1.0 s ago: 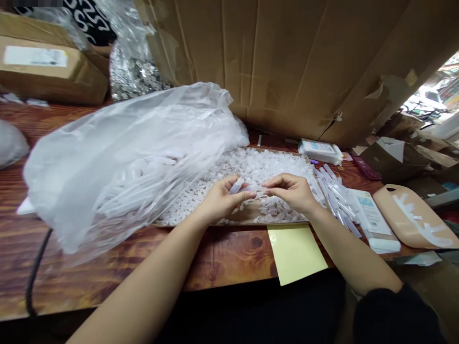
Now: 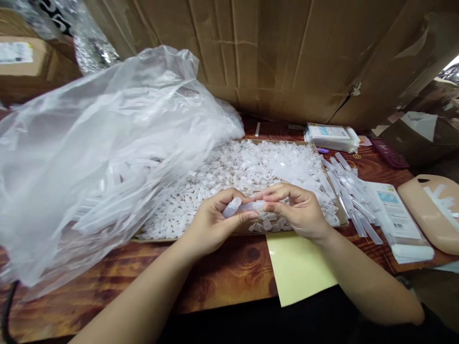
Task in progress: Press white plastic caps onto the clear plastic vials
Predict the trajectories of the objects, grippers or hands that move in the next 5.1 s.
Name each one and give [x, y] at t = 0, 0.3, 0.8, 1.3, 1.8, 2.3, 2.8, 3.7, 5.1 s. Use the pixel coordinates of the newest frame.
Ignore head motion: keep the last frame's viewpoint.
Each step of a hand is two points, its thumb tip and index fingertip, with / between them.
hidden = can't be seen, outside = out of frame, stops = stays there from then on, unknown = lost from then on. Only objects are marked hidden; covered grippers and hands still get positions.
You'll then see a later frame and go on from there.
clear plastic vial: [250, 206] [251, 207] [242, 191] [252, 195] [257, 203] [259, 209] [264, 210] hidden hidden
clear plastic vial: [232, 207] [234, 209] [213, 192] [221, 198] [227, 203] [230, 206] [214, 199] [181, 188] [219, 208]
left hand: [258, 215]/[248, 212] [254, 213]/[246, 214] [240, 194]/[236, 194] [248, 198]/[245, 199] [249, 207]/[238, 209] [253, 210]/[243, 211] [247, 226]/[254, 237] [192, 180]/[180, 186] [227, 212]/[231, 207]
right hand: [263, 207]/[268, 206] [253, 210]/[262, 211] [255, 218]/[251, 221] [270, 187]/[267, 183] [257, 208]/[257, 202] [261, 211]/[261, 212] [260, 201]/[274, 217] [255, 214]/[256, 215] [239, 212]/[234, 212]

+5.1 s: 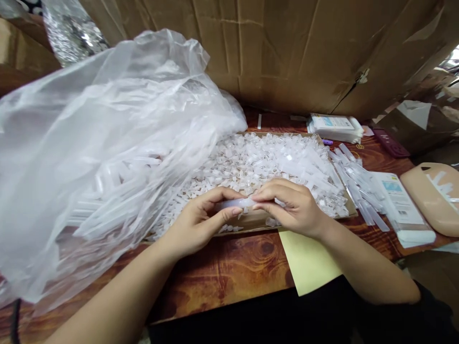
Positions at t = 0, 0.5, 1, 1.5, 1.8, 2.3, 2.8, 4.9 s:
clear plastic vial: [235, 204] [239, 209] [228, 189] [230, 192] [235, 199] [239, 201] [243, 203] hidden
left hand: [242, 208]/[245, 203] [241, 213]/[243, 208] [234, 195]/[232, 187] [235, 196]/[238, 188] [239, 203]/[240, 196] [239, 207]/[240, 201] [240, 207]/[234, 209] [147, 161]/[138, 153]
right hand: [258, 207]/[253, 207] [256, 210]/[257, 216] [267, 206]/[270, 211] [272, 186]/[264, 181] [258, 196]/[254, 194] [254, 203]/[251, 202] [251, 210]/[250, 205] [238, 210]/[234, 216]

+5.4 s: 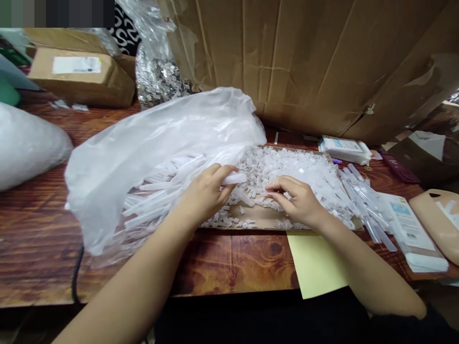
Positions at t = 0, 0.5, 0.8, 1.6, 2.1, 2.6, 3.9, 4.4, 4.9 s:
clear plastic vial: [232, 179] [245, 178] [255, 186] [255, 186] [251, 188] [251, 186] [255, 190] [257, 194] [293, 163]
clear plastic vial: hidden hidden hidden [247, 204] [250, 206] [242, 203] [248, 202] [246, 206] [237, 187]
clear plastic vial: hidden [213, 165] [228, 172] [227, 179] [219, 179] [217, 174] [221, 179] [226, 181] [201, 170]
left hand: [232, 181]/[237, 172] [237, 164]/[241, 175] [253, 175]/[255, 183] [243, 180]/[250, 178] [244, 182]/[247, 182] [247, 185]/[245, 180] [250, 175]/[241, 187] [253, 178]/[243, 190] [236, 165]/[224, 181]
right hand: [269, 193]/[266, 194] [270, 198]/[262, 196] [269, 194]/[263, 191] [270, 191]/[272, 190] [268, 193]/[261, 200] [273, 208]/[275, 211] [265, 196]/[268, 200] [258, 198]/[261, 198] [303, 170]/[304, 176]

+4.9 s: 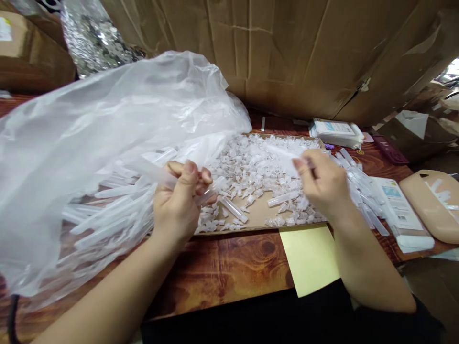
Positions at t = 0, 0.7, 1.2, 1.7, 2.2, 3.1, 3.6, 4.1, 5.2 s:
clear plastic vial: [213, 189] [220, 183] [224, 179] [238, 185] [242, 190] [234, 181] [242, 193] [247, 193] hidden
clear plastic vial: [154, 172] [159, 165] [176, 172] [192, 179] [204, 190] [188, 176] [197, 191] [196, 189] [193, 178]
left hand: [206, 162]/[195, 182] [202, 164]/[180, 182] [221, 173]/[198, 193] [231, 183]/[205, 202] [237, 191]/[211, 210] [231, 180]/[199, 197] [236, 192]/[206, 212] [233, 193]/[207, 212] [199, 156]/[205, 191]
right hand: [294, 161]/[296, 167] [247, 195]/[248, 204] [250, 177]/[249, 178] [253, 177]/[256, 177] [257, 185]/[255, 191] [261, 187]/[251, 185] [252, 192]/[256, 203] [248, 200]/[253, 199] [250, 199]/[249, 206]

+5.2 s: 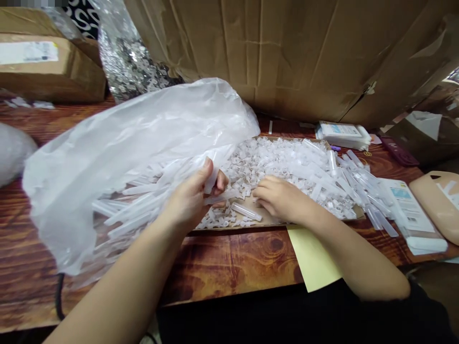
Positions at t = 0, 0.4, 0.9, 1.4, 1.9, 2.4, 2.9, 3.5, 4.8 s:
clear plastic vial: [212, 176] [221, 175] [231, 183] [234, 190] [232, 193] [208, 173] [232, 185] [242, 188] [322, 146]
clear plastic vial: [222, 196] [223, 198] [236, 202] [247, 206] [248, 208] [218, 194] [232, 201] [246, 208] [228, 188]
left hand: [218, 156]/[220, 188] [228, 169]/[233, 173] [243, 179]/[225, 189] [246, 188]/[230, 193] [248, 194]/[228, 197] [214, 167]/[206, 178] [233, 183]/[228, 187] [247, 186]/[233, 192] [235, 207]/[227, 175]
right hand: [259, 197]/[258, 204] [260, 192]/[252, 193] [259, 197]/[251, 201] [261, 194]/[259, 200] [251, 196]/[252, 195] [274, 227]/[270, 224] [260, 191]/[253, 183] [258, 192]/[259, 197] [323, 150]/[327, 146]

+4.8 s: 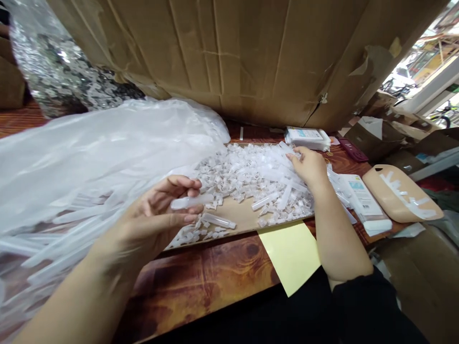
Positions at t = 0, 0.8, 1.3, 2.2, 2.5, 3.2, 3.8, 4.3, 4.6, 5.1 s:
clear plastic vial: [190, 202] [185, 187] [183, 197] [186, 191] [190, 197] [205, 211] [186, 196] [191, 194] [194, 201] [193, 205]
left hand: [199, 221]/[188, 188] [186, 180]/[186, 169] [187, 180]/[201, 171] [188, 175]/[173, 195] [191, 183]/[167, 208] [196, 198]/[174, 223] [177, 182]/[158, 211] [177, 182]/[159, 208] [179, 186]/[159, 215] [177, 190]/[161, 221]
right hand: [290, 154]/[294, 150] [222, 200]/[221, 208] [221, 191]/[225, 198] [215, 203]/[215, 203] [207, 198]/[205, 199] [212, 213]/[218, 218] [234, 200]/[236, 202] [236, 203]/[234, 204] [210, 201]/[204, 201] [202, 208]/[196, 205]

